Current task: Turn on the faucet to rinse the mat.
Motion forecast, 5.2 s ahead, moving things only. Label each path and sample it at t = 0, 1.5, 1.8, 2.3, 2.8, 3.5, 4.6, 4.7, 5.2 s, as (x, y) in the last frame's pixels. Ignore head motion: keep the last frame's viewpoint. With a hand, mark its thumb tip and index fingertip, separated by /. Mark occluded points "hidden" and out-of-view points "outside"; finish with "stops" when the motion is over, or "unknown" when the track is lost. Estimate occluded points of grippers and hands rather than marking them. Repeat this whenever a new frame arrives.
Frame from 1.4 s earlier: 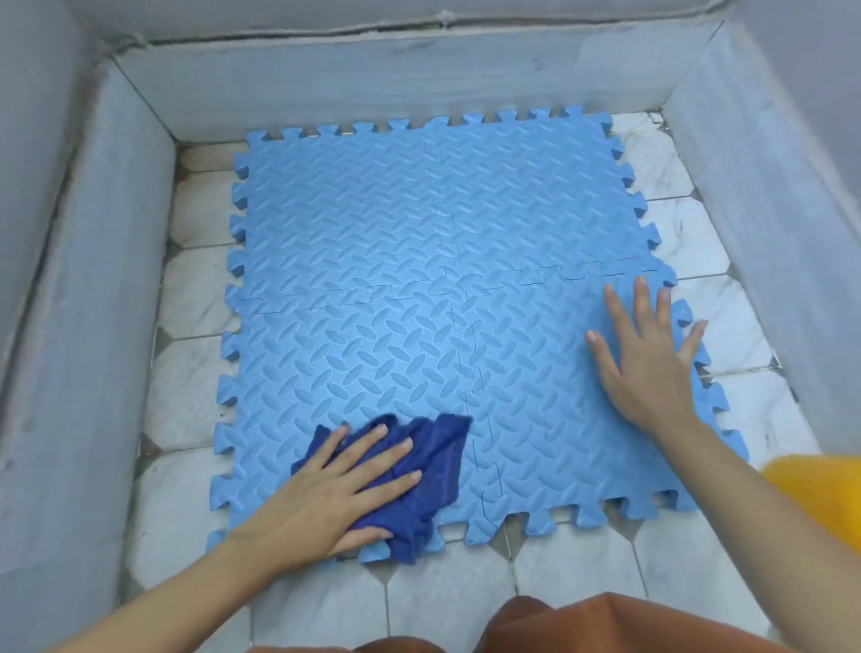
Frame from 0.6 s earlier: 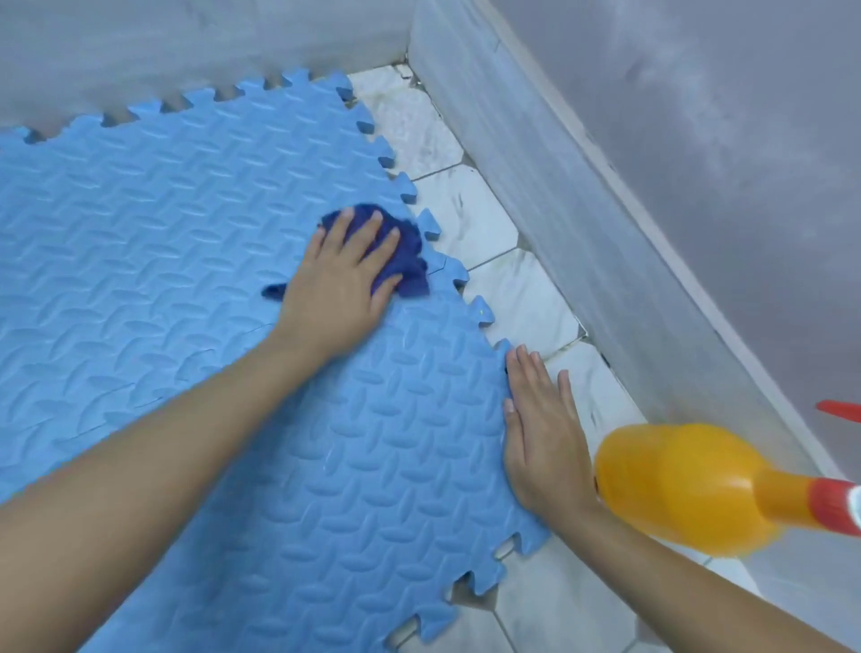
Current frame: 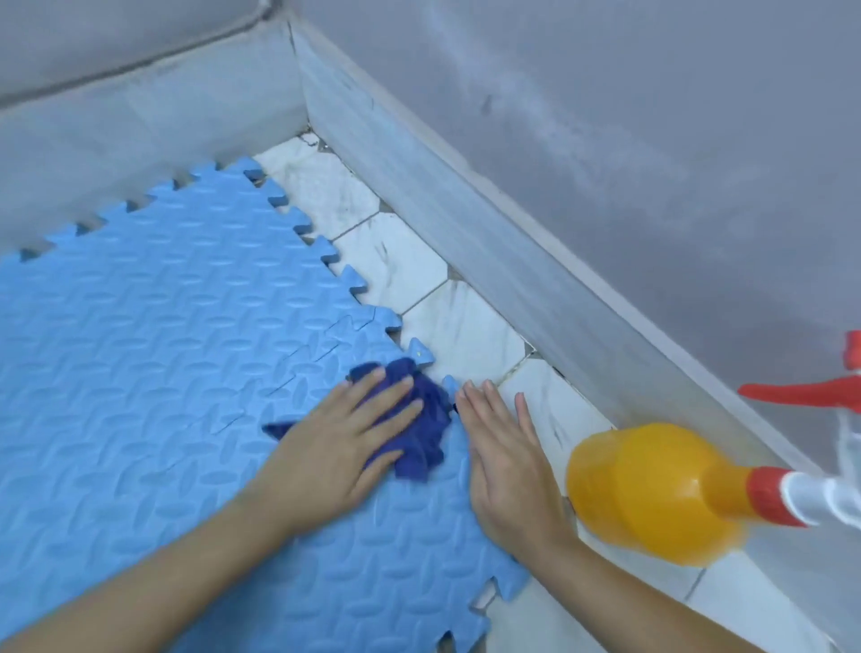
blue foam puzzle mat: (175, 444) (175, 444) (175, 444) (175, 444) (175, 444) (170, 465) outside outside outside
dark blue rag: (397, 420) outside outside outside hidden hidden hidden hidden hidden
left hand: (399, 450)/(414, 401) outside/(563, 599) outside/(630, 566) (794, 140)/outside unknown
right hand: (483, 442)/(461, 391) outside/(716, 595) outside/(811, 608) unknown

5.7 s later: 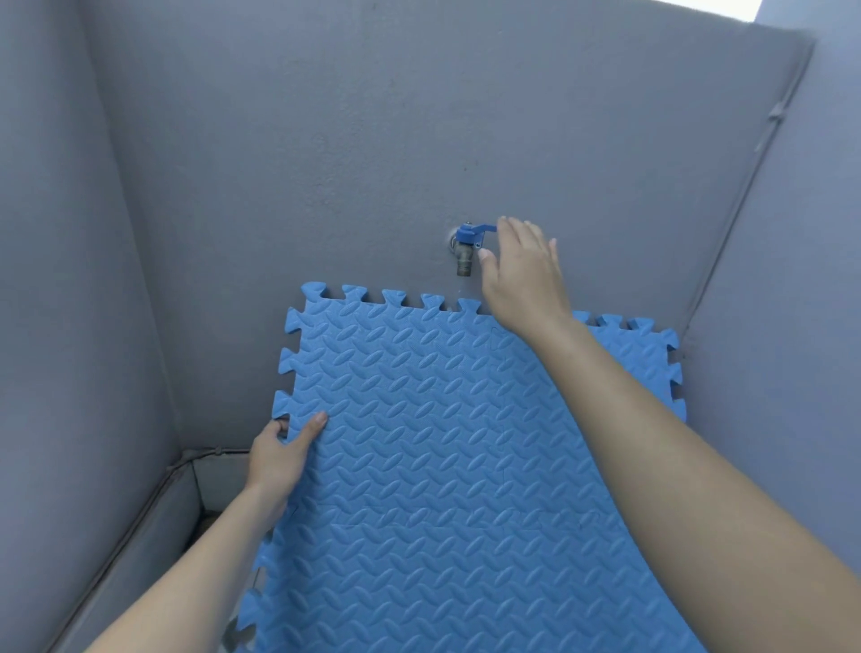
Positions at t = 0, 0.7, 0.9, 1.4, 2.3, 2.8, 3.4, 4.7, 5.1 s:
blue foam puzzle mat: (464, 505) (472, 472) (463, 489) (440, 507) (459, 498) (445, 482) (450, 482) (424, 506) (420, 504)
left hand: (323, 409)/(299, 412) (337, 416)/(325, 422) (314, 415)/(293, 419) (294, 413)/(267, 420) (316, 410)/(301, 430) (276, 388)/(264, 401) (308, 408)/(281, 399) (279, 420)/(244, 413) (280, 424)/(235, 425)
right hand: (488, 248)/(505, 216) (512, 259)/(546, 224) (526, 235)/(523, 231) (412, 374)/(450, 342) (479, 354)/(517, 337) (414, 548)/(398, 503) (387, 474)/(378, 432) (514, 625)/(511, 560) (564, 465)/(581, 427)

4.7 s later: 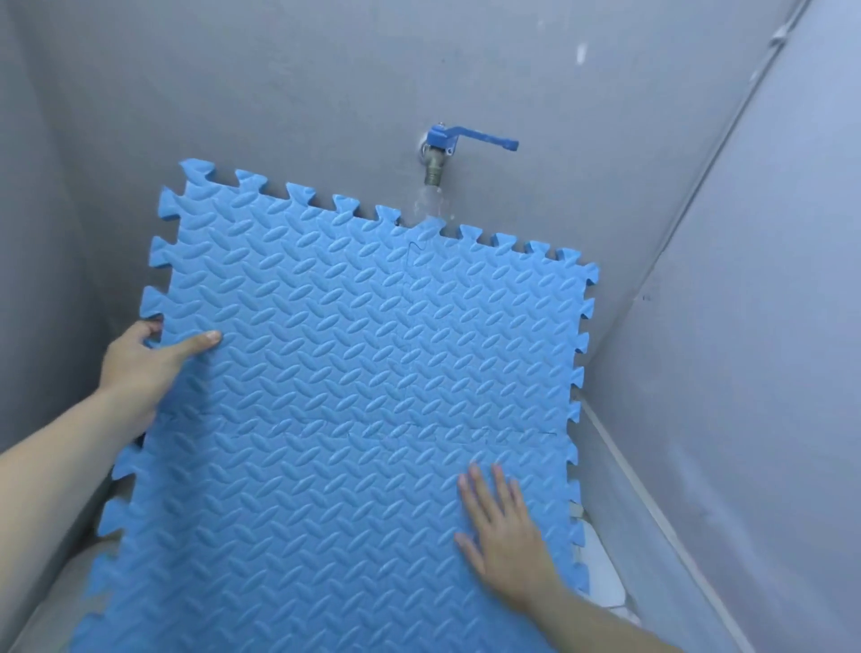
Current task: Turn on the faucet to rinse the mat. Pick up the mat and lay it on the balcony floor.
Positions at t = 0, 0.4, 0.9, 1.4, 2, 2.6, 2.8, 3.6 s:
blue foam puzzle mat: (377, 428) (373, 425) (378, 418) (368, 446) (372, 474) (365, 481) (351, 477) (383, 540)
left hand: (220, 328)/(181, 319) (221, 332)/(173, 332) (211, 334)/(157, 333) (210, 341)/(154, 335) (172, 410)/(138, 457) (110, 369)/(80, 442) (117, 380)/(17, 403) unknown
right hand: (453, 529)/(455, 475) (514, 391)/(535, 356) (476, 233)/(507, 143) (513, 300)/(558, 243) (548, 453)/(572, 475) (587, 479)/(606, 540) (636, 472)/(647, 504) (674, 497)/(696, 522)

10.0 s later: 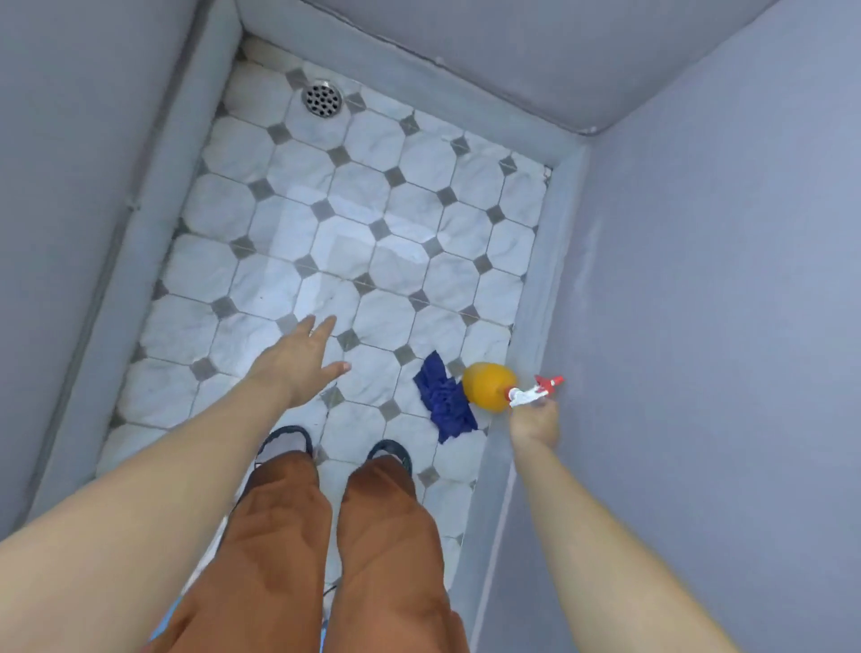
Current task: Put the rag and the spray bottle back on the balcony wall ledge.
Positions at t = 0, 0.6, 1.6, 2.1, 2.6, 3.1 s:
dark blue rag: (444, 397) (447, 398) hidden hidden hidden outside
yellow spray bottle: (495, 388) (496, 385) outside hidden hidden hidden
left hand: (347, 358)/(329, 309) (462, 417)/(449, 384) unknown
right hand: (520, 405)/(534, 396) (502, 383)/(513, 380) unknown

